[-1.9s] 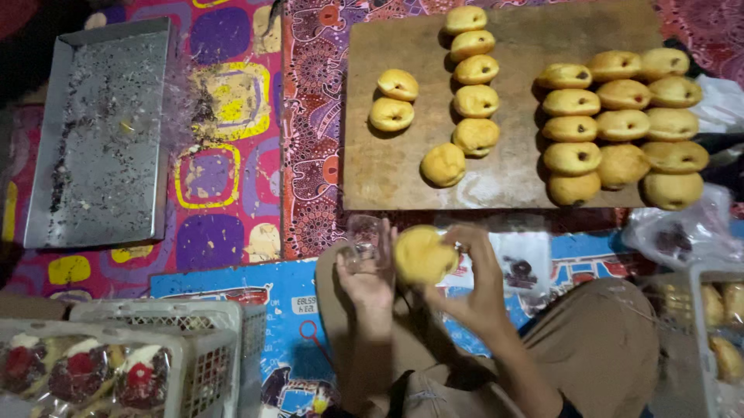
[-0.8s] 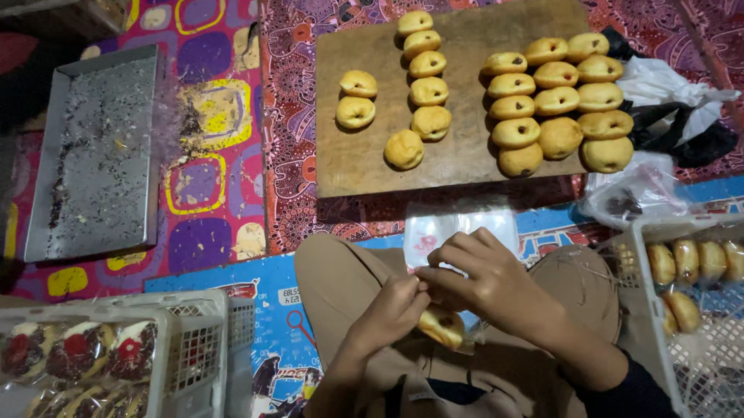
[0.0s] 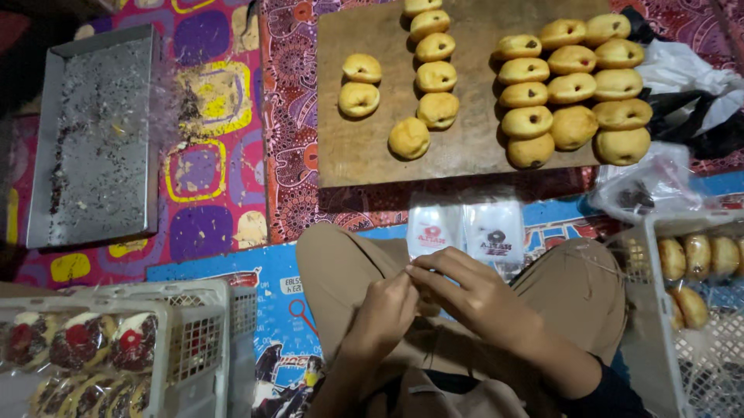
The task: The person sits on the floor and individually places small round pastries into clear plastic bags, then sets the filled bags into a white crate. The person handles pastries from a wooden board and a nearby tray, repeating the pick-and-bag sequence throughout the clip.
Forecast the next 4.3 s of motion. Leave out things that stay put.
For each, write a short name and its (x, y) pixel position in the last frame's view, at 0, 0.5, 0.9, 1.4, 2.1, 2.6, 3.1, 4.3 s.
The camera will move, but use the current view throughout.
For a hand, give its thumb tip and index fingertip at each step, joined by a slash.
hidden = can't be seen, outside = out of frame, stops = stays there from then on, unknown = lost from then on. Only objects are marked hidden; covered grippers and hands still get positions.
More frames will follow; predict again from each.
round golden pastry: (427, 304) (375, 235) (374, 284) (331, 231) (413, 255) outside outside hidden
clear plastic bag with dark logo: (425, 302) (375, 233) (373, 281) (331, 231) (408, 256) outside outside hidden
left hand: (412, 284)/(417, 281) (362, 246)/(355, 218) (347, 247)/(356, 238) (297, 238)/(297, 239) (384, 265)/(375, 266) (449, 258)/(447, 249) (414, 251)/(412, 246) (446, 222)/(444, 221)
right hand: (436, 303)/(422, 273) (463, 269)/(484, 208) (398, 256)/(390, 238) (368, 222)/(363, 228) (414, 262)/(419, 246) outside (519, 227)/(518, 214) (448, 244)/(443, 236)

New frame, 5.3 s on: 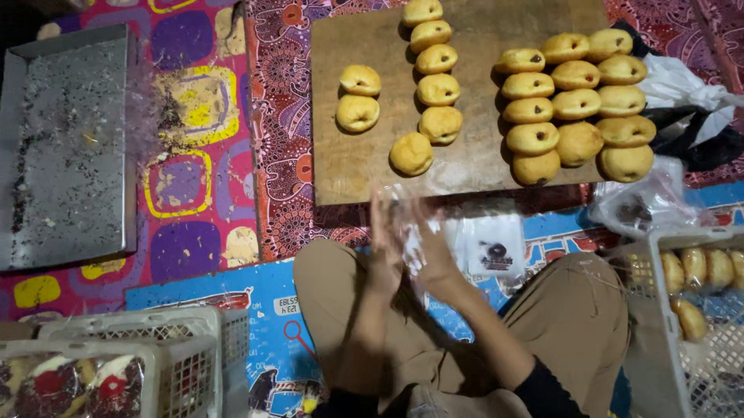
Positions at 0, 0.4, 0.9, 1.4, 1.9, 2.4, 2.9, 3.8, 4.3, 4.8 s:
round golden pastry: (410, 153) (406, 152) (395, 229) (429, 238) (398, 255) (417, 271) (466, 353) (407, 283) (377, 293) (363, 261)
clear plastic bag with red logo: (403, 232) (330, 219) (356, 221) (363, 226) (395, 245) (417, 267) (465, 349) (405, 280) (378, 288) (364, 261)
left hand: (385, 246)/(376, 209) (294, 222)/(314, 212) (326, 228)/(362, 205) (326, 228)/(341, 213) (344, 245)/(375, 215) (382, 236)/(415, 225) (444, 304)/(442, 311) (376, 307)/(346, 272) (340, 253)/(348, 255) (344, 261)/(338, 261)
right hand: (405, 254)/(410, 201) (393, 167)/(425, 139) (395, 256)/(410, 220) (423, 268)/(447, 227) (399, 279)/(413, 233) (443, 293)/(432, 286) (462, 317)/(444, 290) (395, 297)/(409, 240) (415, 239)/(409, 248) (418, 254)/(414, 258)

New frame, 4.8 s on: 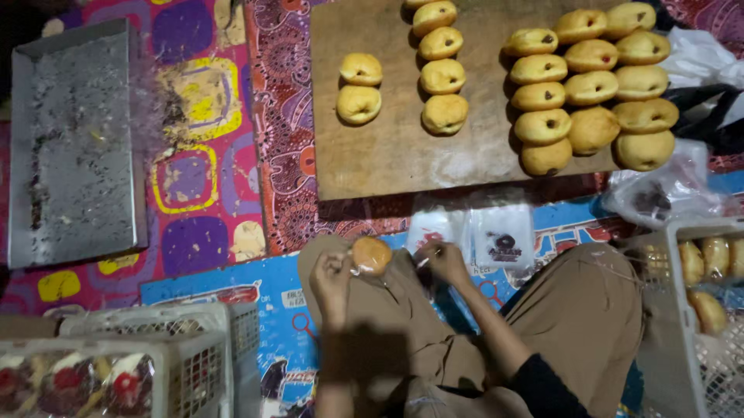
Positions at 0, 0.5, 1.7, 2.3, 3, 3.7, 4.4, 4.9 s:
round golden pastry: (370, 255) (391, 224) hidden hidden (384, 230) stops
round golden pastry: (358, 104) (358, 104) (358, 104) (366, 235) (403, 281) (439, 373) (387, 255) (379, 315)
clear plastic bag with red logo: (371, 255) (391, 224) hidden hidden (384, 230) stops
clear plastic bag with dark logo: (502, 238) (497, 234) (273, 227) (332, 215) (407, 308) (443, 385) (384, 262) (376, 315)
left hand: (351, 256)/(345, 256) (400, 226)/(384, 208) (246, 227)/(258, 219) (307, 218)/(330, 195) (374, 258)/(356, 238) (428, 320)/(418, 324) (370, 314)/(355, 278) (342, 275)/(354, 280)
right hand: (426, 246)/(422, 250) (507, 221)/(504, 211) (346, 150)/(378, 131) (372, 256)/(405, 209) (414, 278)/(418, 266) (451, 337)/(437, 320) (388, 282)/(399, 239) (398, 255)/(392, 260)

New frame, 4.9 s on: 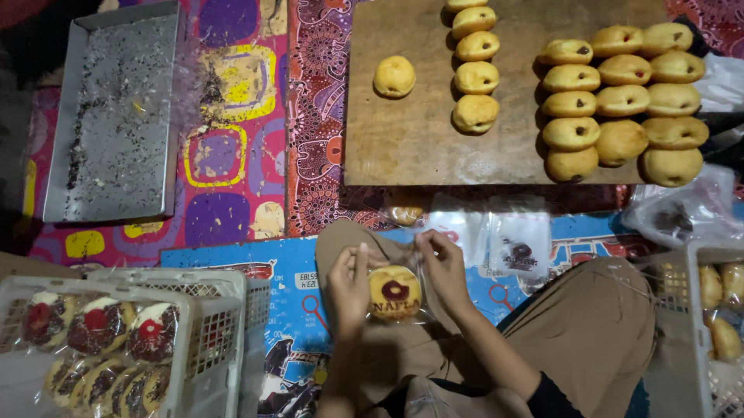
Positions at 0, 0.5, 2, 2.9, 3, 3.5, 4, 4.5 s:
round golden pastry: (394, 291) (364, 254) hidden hidden hidden hidden hidden hidden
round golden pastry: (394, 77) (394, 77) (394, 77) (399, 226) (402, 221) (469, 317) (473, 350) (405, 242)
clear plastic bag with dark logo: (394, 287) (365, 255) hidden hidden hidden hidden hidden hidden
clear plastic bag with dark logo: (518, 246) (518, 246) (380, 194) (368, 218) (397, 217) (467, 314) (477, 353) (406, 243)
left hand: (363, 251)/(372, 258) (343, 264)/(341, 264) (359, 184)/(366, 178) (350, 209)/(363, 186) (372, 218)/(373, 186) (462, 277)/(465, 265) (468, 320)/(468, 318) (384, 256)/(383, 229)
right hand: (418, 237)/(411, 242) (391, 264)/(391, 271) (388, 240)/(380, 201) (397, 254)/(425, 202) (400, 249)/(436, 198) (452, 277)/(463, 271) (482, 328)/(465, 306) (509, 272)/(507, 225)

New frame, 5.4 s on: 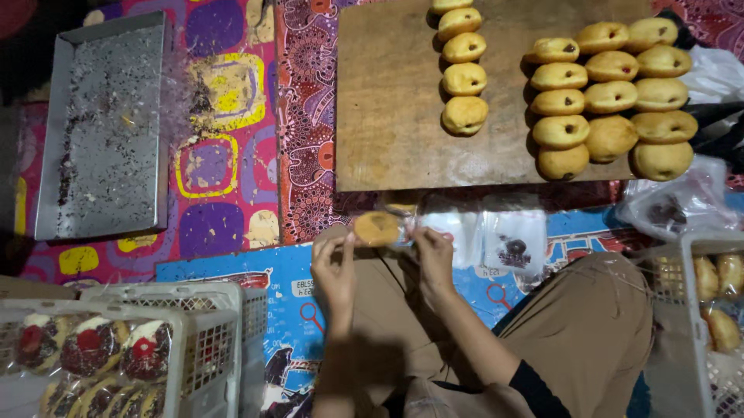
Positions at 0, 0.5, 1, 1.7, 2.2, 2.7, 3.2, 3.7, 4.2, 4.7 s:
round golden pastry: (401, 206) hidden hidden outside outside stops
round golden pastry: (377, 229) (404, 212) (407, 215) outside (740, 313) outside stops
clear plastic bag with red logo: (401, 206) hidden hidden outside outside stops
clear plastic bag with dark logo: (379, 229) (402, 213) (406, 216) outside (739, 313) outside stops
clear plastic bag with dark logo: (513, 244) (513, 244) (513, 244) (513, 244) (513, 244) (513, 244) (513, 240) (508, 239) (540, 228) (432, 240)
clear plastic bag with dark logo: hidden hidden hidden hidden hidden hidden hidden hidden (546, 190) (466, 152)
left hand: (350, 241)/(350, 242) (385, 209)/(373, 212) (400, 201)/(395, 219) (586, 288)/(573, 248) (492, 252)/(503, 249) (467, 253)/(481, 251) (429, 261)/(444, 260) (500, 234)/(474, 211) (551, 299)/(569, 283) (404, 222)/(419, 203)
right hand: (411, 235)/(408, 241) (414, 203)/(427, 201) (422, 200)/(426, 201) outside outside (721, 330)/(673, 323) (530, 242)/(528, 222) (521, 251)/(520, 250) (520, 266)/(517, 247) (417, 290)/(424, 248)

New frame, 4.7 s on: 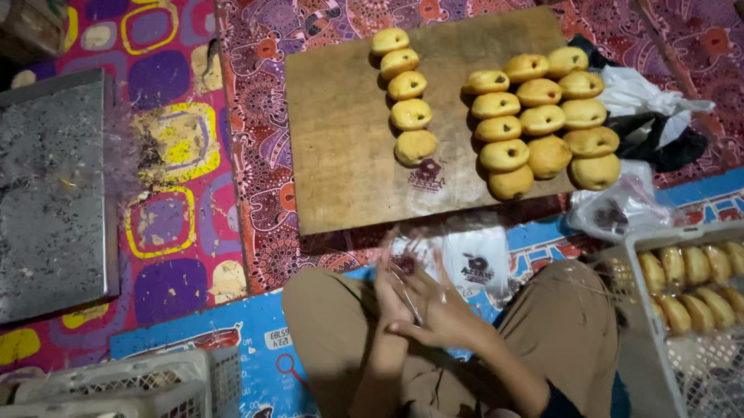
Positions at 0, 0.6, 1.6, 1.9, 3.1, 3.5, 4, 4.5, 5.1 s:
round golden pastry: (415, 147) (415, 147) (406, 283) (366, 272) (368, 307) (383, 326) (352, 329) (325, 285) (679, 296)
clear plastic bag with dark logo: (407, 269) (329, 292) (342, 262) (360, 267) (365, 295) (380, 320) (351, 320) (325, 284) (673, 296)
clear plastic bag with dark logo: (428, 181) (448, 223) (460, 293) stops
left hand: (377, 256)/(390, 235) (305, 276)/(308, 270) (313, 258)/(334, 236) (324, 273)/(350, 233) (356, 297)/(364, 277) (347, 308)/(353, 289) (320, 281)/(325, 285) (301, 294)/(296, 302) (461, 304)/(449, 285)
right hand: (399, 324)/(401, 280) (468, 243)/(465, 210) (397, 302)/(455, 235) (376, 308)/(401, 247) (497, 277)/(501, 261) (384, 324)/(384, 280) (366, 290)/(361, 282) (361, 282)/(362, 292) (674, 311)/(713, 307)

